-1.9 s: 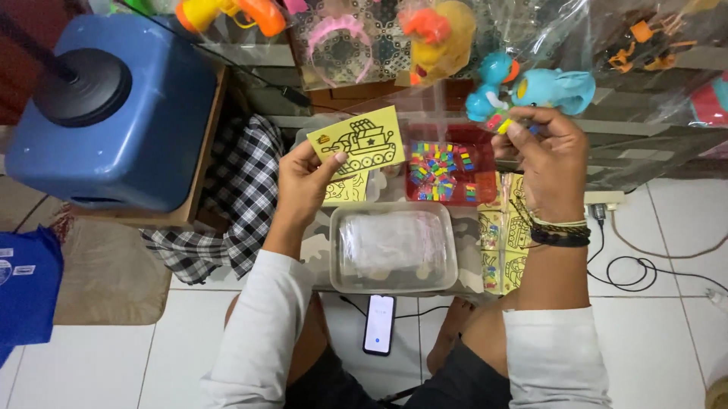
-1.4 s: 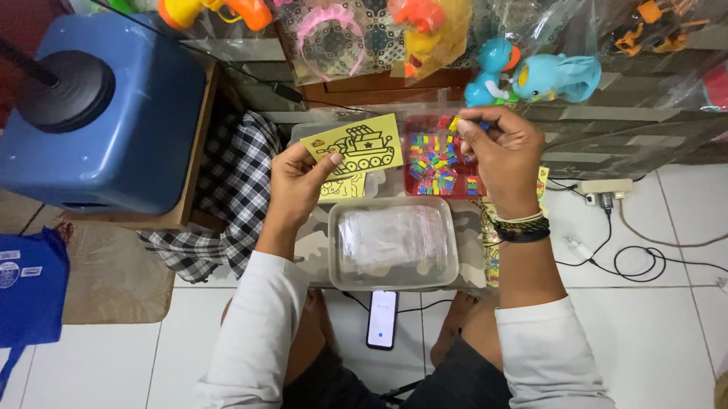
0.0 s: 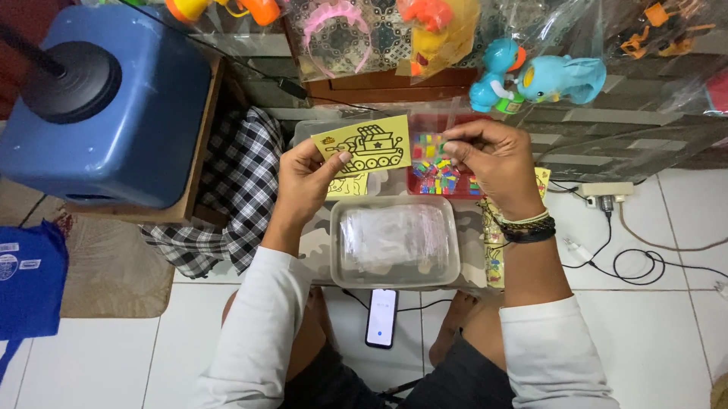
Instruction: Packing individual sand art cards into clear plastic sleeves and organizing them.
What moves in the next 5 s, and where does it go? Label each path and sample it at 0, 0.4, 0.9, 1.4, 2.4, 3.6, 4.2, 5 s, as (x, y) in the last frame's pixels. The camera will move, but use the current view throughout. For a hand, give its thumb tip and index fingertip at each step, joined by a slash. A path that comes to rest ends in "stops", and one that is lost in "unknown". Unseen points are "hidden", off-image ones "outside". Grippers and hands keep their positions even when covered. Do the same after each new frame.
yellow tank card in clear sleeve: (363, 145) (367, 151) (379, 152) (379, 150) (380, 153) (372, 146) (369, 140) (368, 139)
strip of colored sand packets: (433, 147) (428, 149) (408, 157) (393, 161) (391, 168) (386, 161) (380, 156) (381, 154)
left hand: (347, 156)/(345, 147) (349, 159)/(345, 150) (362, 160)/(361, 146) (364, 159)/(362, 145) (361, 165)/(365, 144) (353, 157)/(357, 142) (353, 150)/(356, 138) (352, 149)/(355, 138)
right hand: (445, 145)/(448, 132) (449, 142)/(444, 134) (428, 152)/(435, 141) (421, 154)/(421, 143) (416, 191)/(410, 163) (409, 182)/(408, 155) (400, 187)/(397, 148) (405, 169)/(406, 143)

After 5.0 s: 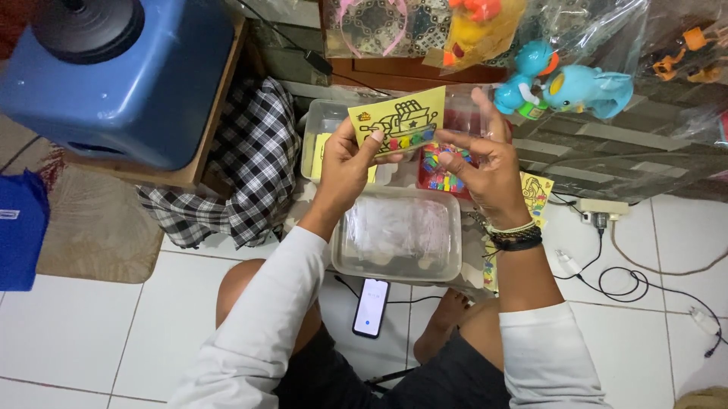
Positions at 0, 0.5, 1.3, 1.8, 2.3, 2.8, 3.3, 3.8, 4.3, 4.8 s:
yellow tank card in clear sleeve: (398, 122) (405, 126) (401, 125) (359, 95) (355, 93) (351, 86) (346, 90) stops
strip of colored sand packets: (408, 139) (411, 145) (407, 143) (370, 114) (363, 111) (355, 108) (354, 110) (351, 110) (349, 107) (354, 113)
thin wooden stick: hidden hidden hidden hidden hidden hidden hidden (410, 139) (409, 129) (467, 96)
left hand: (380, 130)/(383, 119) (395, 140)/(390, 124) (389, 142)/(380, 120) (355, 122)/(342, 95) (347, 119)/(334, 92) (339, 115)/(329, 93) (339, 118)/(323, 86) (337, 118)/(324, 92) (333, 116)/(322, 91) (338, 120)/(324, 92)
right hand: (435, 157)/(438, 130) (430, 170)/(424, 148) (434, 146)/(434, 142) (454, 113)/(450, 99) (423, 152)/(409, 140) (403, 147)/(403, 146) (415, 146)/(412, 144) (415, 136)/(416, 135) (419, 122)/(416, 119) (495, 86)/(498, 81)

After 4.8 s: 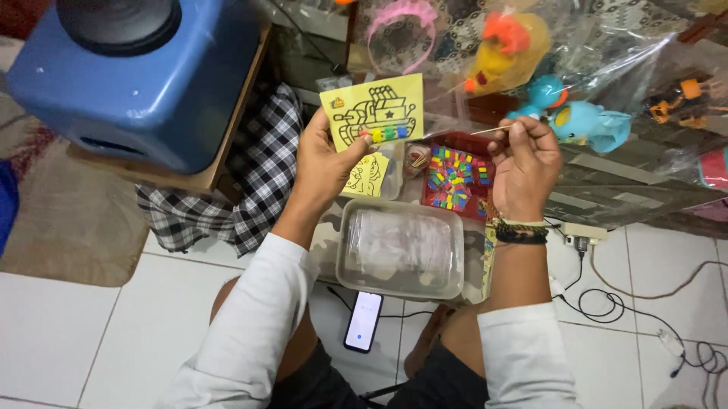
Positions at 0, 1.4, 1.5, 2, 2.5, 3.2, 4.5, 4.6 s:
yellow tank card in clear sleeve: (374, 111) (408, 140) (408, 141) (415, 143) (408, 138) (404, 135) stops
strip of colored sand packets: (384, 134) (414, 161) (415, 162) (421, 163) (417, 159) (415, 156) stops
thin wooden stick: (490, 130) (458, 146) (442, 151) (426, 153) (417, 147) hidden hidden hidden
left hand: (368, 139)/(356, 111) (401, 164)/(391, 135) (402, 164)/(392, 137) (411, 163)/(400, 138) (400, 152)/(387, 134) stops
right hand: (518, 124)/(521, 119) (476, 140)/(482, 142) (464, 145)/(472, 144) (446, 154)/(455, 147) (485, 142)/(443, 140) (444, 158)/(436, 149) (439, 161)/(432, 147) (437, 162)/(430, 147)

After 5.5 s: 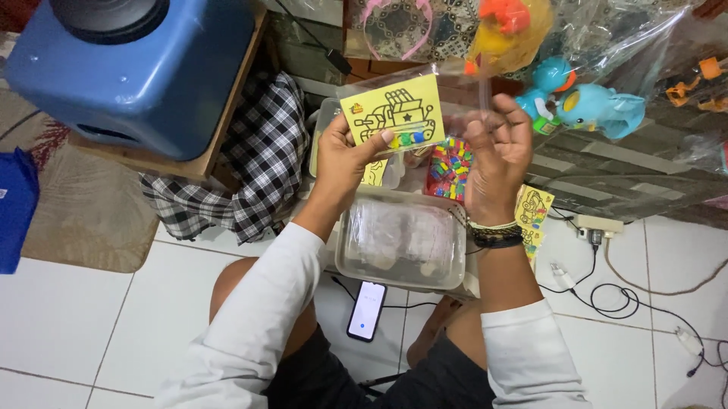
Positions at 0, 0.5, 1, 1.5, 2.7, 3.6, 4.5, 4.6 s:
yellow tank card in clear sleeve: (394, 114) (399, 129) (397, 135) (414, 150) (420, 185) (407, 179) (402, 179) (401, 179)
strip of colored sand packets: (406, 139) (408, 152) (404, 155) (428, 165) (434, 192) (422, 183) (416, 185) (415, 184)
left hand: (391, 132)/(374, 117) (377, 124)/(370, 113) (366, 117)/(366, 117) (391, 138)/(390, 128) (405, 160)/(399, 106) (396, 162)/(404, 147) (392, 165)/(399, 153) (393, 165)/(398, 154)
right hand: (471, 121)/(500, 97) (447, 133)/(444, 136) (438, 141)/(438, 133) (461, 132)/(460, 144) (452, 150)/(451, 169) (443, 158)/(472, 121) (430, 170)/(434, 157) (431, 171)/(433, 158)

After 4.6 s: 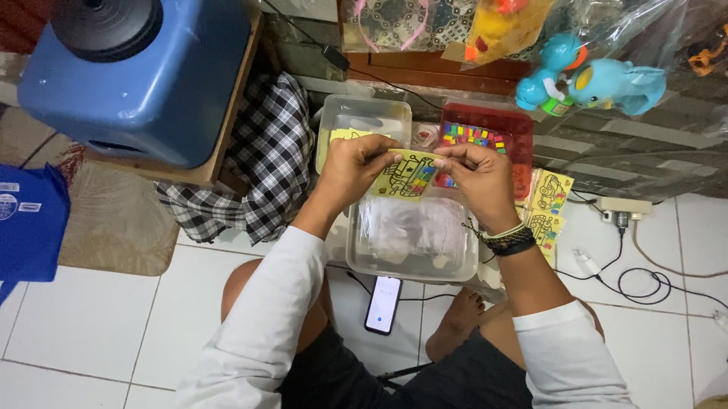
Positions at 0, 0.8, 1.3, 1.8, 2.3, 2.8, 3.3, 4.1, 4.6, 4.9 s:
yellow tank card in clear sleeve: (406, 173) (411, 175) (421, 177) (424, 171) (427, 166) (429, 157) (442, 150) (490, 154) (591, 172) (636, 187)
strip of colored sand packets: (421, 177) (429, 181) (438, 182) (440, 176) (443, 171) (443, 162) (456, 155) (499, 159) (588, 173) (639, 194)
left hand: (396, 160)/(401, 148) (398, 155)/(399, 149) (400, 161)/(399, 152) (397, 153)/(401, 148) (397, 148)/(398, 142) (394, 152)/(396, 141) (406, 144)/(406, 136) (444, 151)/(444, 151) (419, 136)/(410, 148) (375, 138)/(369, 145)
right hand: (437, 163)/(438, 150) (437, 160)/(441, 155) (444, 151)/(448, 140) (445, 151)/(450, 149) (438, 158)/(446, 159) (445, 154)/(448, 153) (461, 144)/(466, 146) (510, 157)/(511, 159) (605, 161)/(605, 166) (627, 193)/(629, 195)

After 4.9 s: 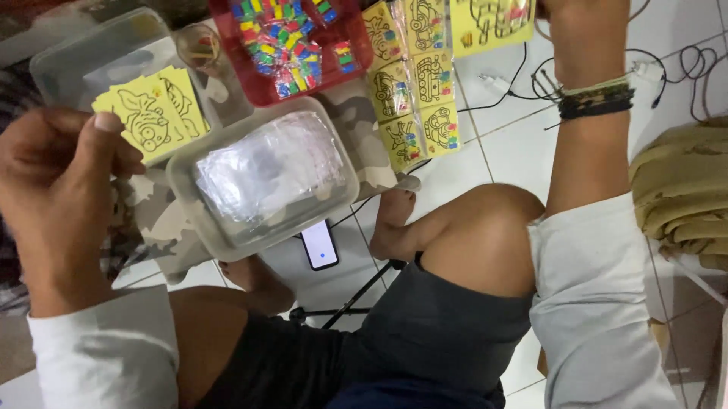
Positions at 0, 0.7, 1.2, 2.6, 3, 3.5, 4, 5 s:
yellow tank card in clear sleeve: (493, 17) (439, 120) (434, 123) (412, 143) (412, 143) (412, 143) hidden hidden
strip of colored sand packets: (518, 10) (454, 127) (449, 131) (438, 130) (438, 130) hidden hidden hidden
empty clear plastic sleeve: hidden (273, 158) (273, 158) (273, 158) (273, 158) (278, 161) (275, 162) (177, 178)
left hand: (103, 120)/(101, 135) (162, 152)/(150, 143) (149, 173)/(142, 168) (188, 168)/(190, 149) (277, 173)/(268, 134) (269, 161)/(274, 150) (285, 169)/(283, 143) (222, 162)/(211, 165)
right hand: (509, 8)/(512, 12) (460, 122)/(459, 121) (452, 125)/(452, 122) (489, 84)/(495, 75) (360, 26)/outside (292, 103)/(286, 80) (303, 97)/(291, 77) (254, 113)/(251, 104)

